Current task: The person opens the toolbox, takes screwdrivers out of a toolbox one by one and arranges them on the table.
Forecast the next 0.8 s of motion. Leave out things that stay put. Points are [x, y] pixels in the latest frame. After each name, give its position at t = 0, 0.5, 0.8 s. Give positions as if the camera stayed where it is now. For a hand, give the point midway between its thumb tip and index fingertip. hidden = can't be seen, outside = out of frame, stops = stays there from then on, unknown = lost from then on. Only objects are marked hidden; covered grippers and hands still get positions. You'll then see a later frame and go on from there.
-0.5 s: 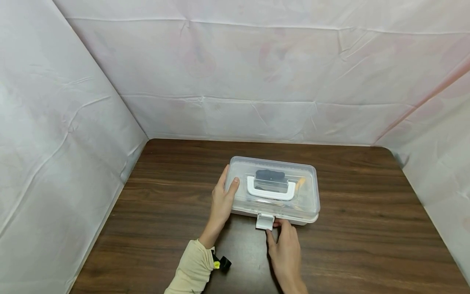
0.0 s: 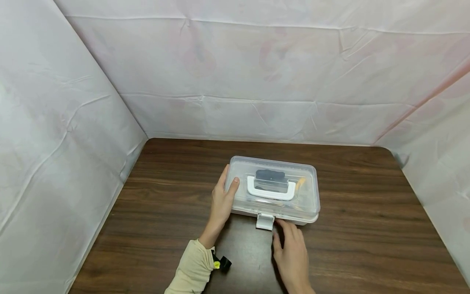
right hand: [277, 228] [315, 226] [320, 214]

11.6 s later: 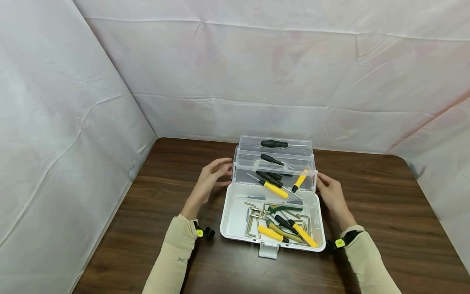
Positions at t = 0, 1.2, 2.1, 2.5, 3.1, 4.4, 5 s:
yellow-handled screwdriver with black collar: [269, 186] [269, 186] [269, 186] [269, 186] [270, 186] [273, 186] [291, 186]
left hand: [228, 163] [235, 176] stops
right hand: [315, 174] [323, 180] [297, 185] [280, 187] [271, 190] [278, 190] [298, 190]

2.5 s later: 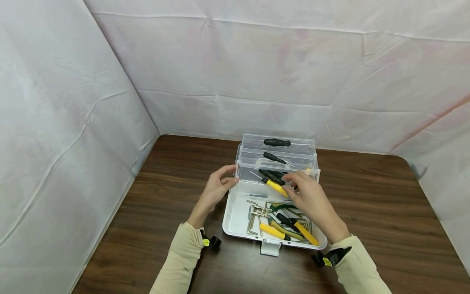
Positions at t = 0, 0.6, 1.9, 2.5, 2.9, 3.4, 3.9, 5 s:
yellow-handled screwdriver with black collar: [272, 185] [272, 185] [276, 185] [294, 184] [311, 184] [333, 192] [343, 202] [346, 217]
right hand: [282, 185] [273, 188] [281, 189] [300, 189] [321, 190] [342, 200] [351, 209] [355, 224]

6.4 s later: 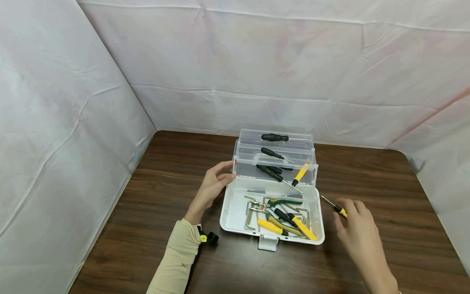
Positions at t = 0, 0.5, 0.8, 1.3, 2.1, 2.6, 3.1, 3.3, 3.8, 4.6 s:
yellow-handled screwdriver with black collar: [297, 222] [297, 222] [297, 222] [297, 222] [296, 222] [296, 221] [296, 221] [296, 220] [297, 219] [318, 215]
right hand: [337, 211] [317, 211] [305, 214] [296, 217] [293, 221] [294, 218] [296, 219] [297, 219] [298, 221] [321, 219]

